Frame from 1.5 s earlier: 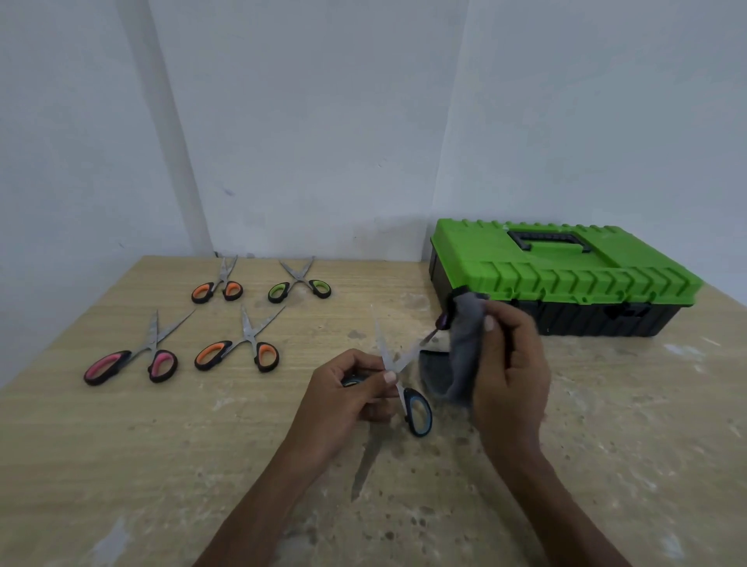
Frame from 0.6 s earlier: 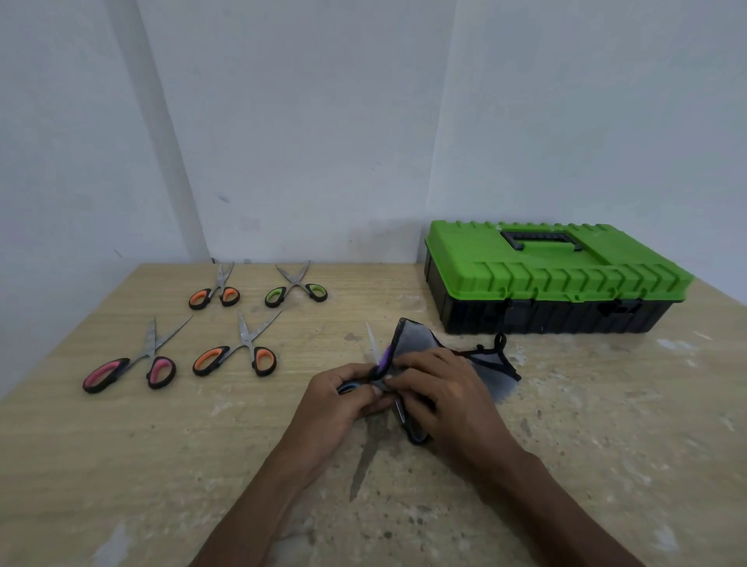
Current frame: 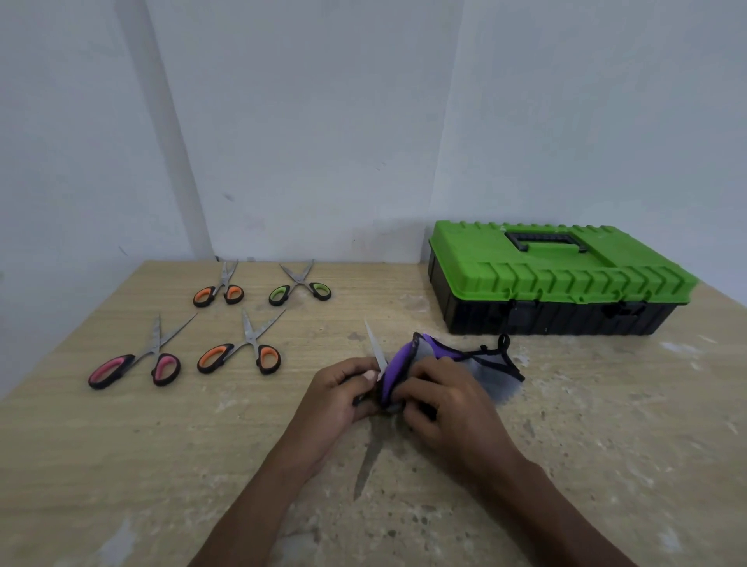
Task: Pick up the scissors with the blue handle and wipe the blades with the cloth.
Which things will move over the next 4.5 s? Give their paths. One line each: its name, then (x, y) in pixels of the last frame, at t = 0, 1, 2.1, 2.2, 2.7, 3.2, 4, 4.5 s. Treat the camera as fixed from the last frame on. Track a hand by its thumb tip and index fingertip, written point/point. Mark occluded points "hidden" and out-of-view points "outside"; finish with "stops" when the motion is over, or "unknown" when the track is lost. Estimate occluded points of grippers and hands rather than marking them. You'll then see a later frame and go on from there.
blue-handled scissors: (381, 372) (379, 362) (404, 387) (407, 387) (412, 389) (406, 388) (392, 388) (397, 421)
grey and purple cloth: (451, 359) (453, 364) (461, 356) (458, 356) (456, 369) (450, 376) (479, 380) (479, 380)
left hand: (374, 376)/(394, 369) (354, 377)/(384, 370) (394, 389)/(408, 374) (393, 389)/(408, 374) (394, 390)/(409, 377) (387, 384)/(407, 375) (371, 378)/(391, 360) (378, 397)/(384, 364)
right hand: (408, 398)/(394, 397) (392, 406)/(372, 394) (431, 364)/(412, 339) (439, 350)/(423, 324) (481, 338)/(468, 312) (463, 352)/(447, 327) (374, 442)/(391, 383) (428, 429)/(397, 405)

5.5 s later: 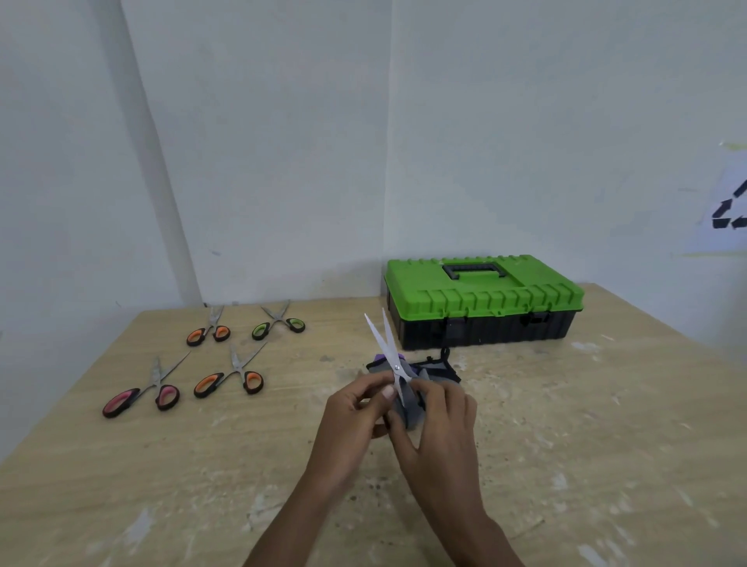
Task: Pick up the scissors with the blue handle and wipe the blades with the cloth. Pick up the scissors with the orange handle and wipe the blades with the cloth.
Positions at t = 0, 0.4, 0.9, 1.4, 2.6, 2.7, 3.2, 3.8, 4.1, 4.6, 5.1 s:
blue-handled scissors: (398, 373) (444, 376) (532, 379) (586, 374) stops
grey and purple cloth: (425, 374) (425, 374) (425, 374) (425, 374) (425, 374) (425, 374) (409, 372) (412, 371) (412, 371) (397, 373) (398, 374)
large orange-handled scissors: (236, 371) (236, 371) (236, 371) (236, 371) (236, 371) (236, 371) (271, 385) (289, 391) (287, 386) (327, 386) (329, 372)
left hand: (390, 390)/(399, 375) (436, 386)/(445, 375) (503, 388)/(504, 372) (472, 411)/(473, 404) (286, 387)/(288, 366) (272, 387)/(258, 364) (305, 411)/(294, 394) (299, 400)/(279, 418) (288, 388)/(282, 408) (330, 399)/(311, 387) (330, 394)/(303, 368)
right hand: (393, 410)/(410, 389) (441, 406)/(453, 383) (537, 402)/(540, 393) (604, 381)/(600, 383) (377, 389)/(376, 382) (371, 387)/(370, 381) (380, 379)/(377, 372) (382, 378)/(378, 370) (381, 379)/(379, 371) (362, 388)/(353, 382) (361, 395)/(343, 372)

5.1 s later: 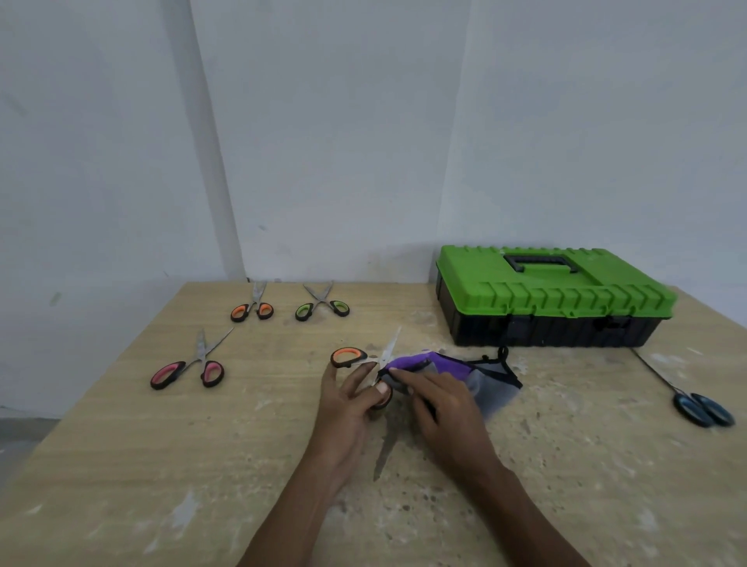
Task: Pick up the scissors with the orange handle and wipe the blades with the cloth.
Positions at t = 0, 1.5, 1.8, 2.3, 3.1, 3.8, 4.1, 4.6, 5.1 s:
grey and purple cloth: (465, 378) (460, 368) (466, 367) (468, 365) (475, 369) (474, 370) (448, 370) (481, 370) (476, 368)
large orange-handled scissors: (376, 362) (377, 390) (382, 389) (386, 391) (380, 390) (380, 392) (385, 390) stops
left hand: (382, 390)/(351, 357) (385, 382)/(377, 373) (388, 385)/(377, 379) (392, 385)/(380, 383) (387, 384)/(378, 376) (389, 386)/(379, 378) (394, 388)/(382, 380) stops
right hand: (415, 394)/(397, 367) (397, 388)/(389, 364) (414, 382)/(404, 361) (420, 381)/(408, 356) (410, 379)/(404, 363) (409, 388)/(401, 373) (441, 369)/(436, 351) (428, 381)/(416, 367) (421, 378)/(410, 360)

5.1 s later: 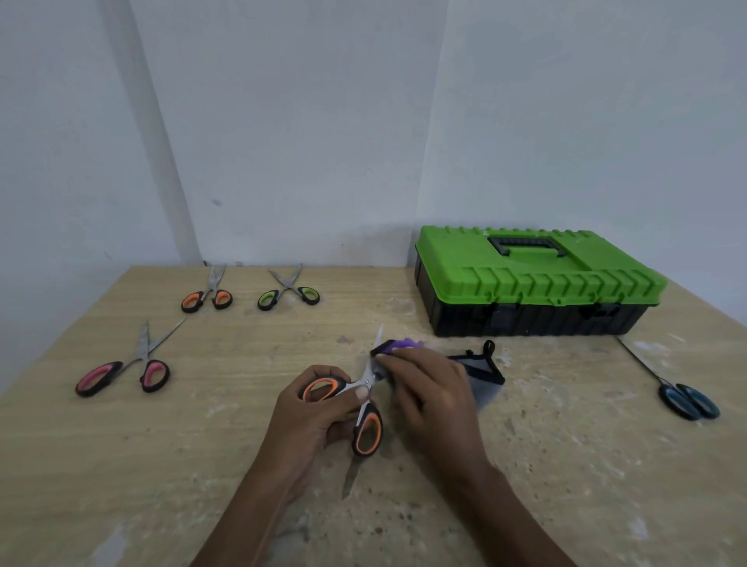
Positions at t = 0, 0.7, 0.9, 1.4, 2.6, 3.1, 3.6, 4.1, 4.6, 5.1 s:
grey and purple cloth: (460, 368) (461, 369) (457, 368) (435, 384) (460, 371) (455, 373) (457, 375) (459, 374) (451, 376) (459, 372)
right hand: (397, 378)/(384, 357) (397, 384)/(380, 359) (391, 389)/(372, 370) (459, 357)/(446, 333) (403, 377)/(392, 353) (387, 394)/(379, 371) (391, 394)/(378, 373) (399, 391)/(386, 369) (425, 376)/(413, 349) (397, 379)/(384, 355)

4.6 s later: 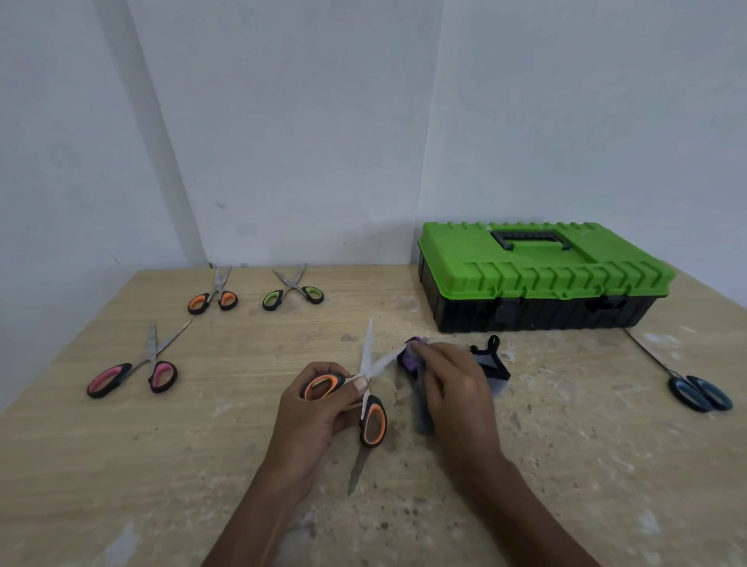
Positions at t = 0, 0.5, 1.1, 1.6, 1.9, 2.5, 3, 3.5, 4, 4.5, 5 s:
grey and purple cloth: (455, 372) (462, 367) (460, 365) (467, 368) (468, 368) (463, 369) (469, 370) (427, 371) (429, 371) (472, 372) (459, 375)
large orange-handled scissors: (362, 380) (362, 376) (363, 375) (361, 378) (366, 378) (374, 390) (377, 391) (375, 387) (373, 385) (368, 385) (357, 381)
left hand: (368, 387)/(351, 381) (368, 388)/(349, 376) (365, 386)/(350, 378) (364, 387)/(348, 378) (366, 388)/(350, 382) (376, 395)/(359, 392) (377, 396)/(361, 394) (376, 394)/(358, 393) (374, 389)/(356, 390) (372, 391)/(355, 387) (363, 384)/(347, 379)
right hand: (429, 372)/(417, 345) (400, 375)/(387, 351) (398, 386)/(383, 370) (409, 376)/(397, 356) (401, 380)/(387, 357) (381, 359)/(369, 344) (387, 357)/(374, 344) (418, 334)/(410, 321) (409, 339)/(399, 322) (423, 374)/(410, 352) (382, 398)/(369, 373)

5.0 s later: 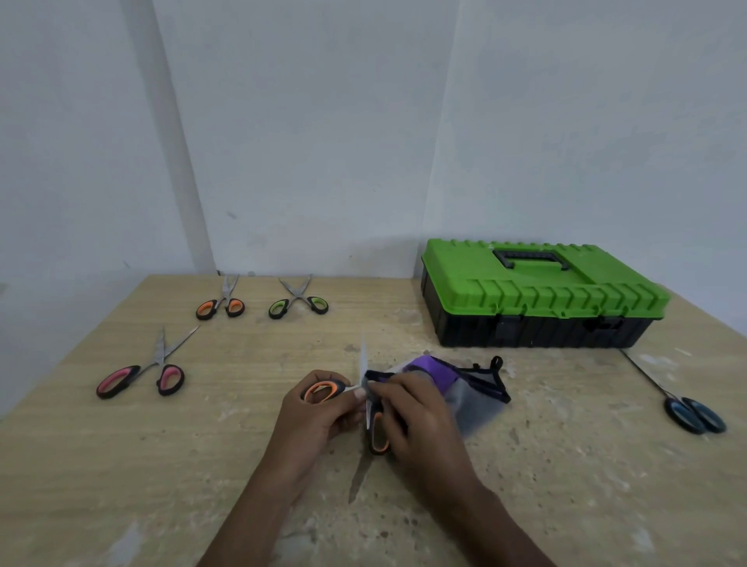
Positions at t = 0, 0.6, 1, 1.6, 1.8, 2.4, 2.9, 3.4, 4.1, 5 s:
grey and purple cloth: (460, 388) (438, 393) (434, 395) (471, 388) (472, 388) (469, 388) (433, 400) (430, 401) (427, 400) (457, 387)
large orange-handled scissors: (361, 390) (366, 387) (370, 391) (373, 393) (368, 391) (350, 386) (367, 403) (361, 411) (351, 378) (366, 391)
left hand: (366, 394)/(351, 388) (368, 394)/(353, 386) (370, 398)/(356, 390) (377, 399)/(359, 397) (371, 398)/(355, 395) (350, 395)/(356, 386) (347, 410)/(360, 404) (363, 407)/(349, 409) (347, 381)/(350, 382) (369, 392)/(372, 392)
right hand: (385, 408)/(373, 384) (436, 375)/(426, 358) (432, 371)/(421, 355) (420, 388)/(408, 363) (421, 380)/(406, 358) (428, 382)/(412, 365) (442, 374)/(425, 358) (439, 375)/(425, 358) (435, 377)/(418, 361) (385, 403)/(369, 383)

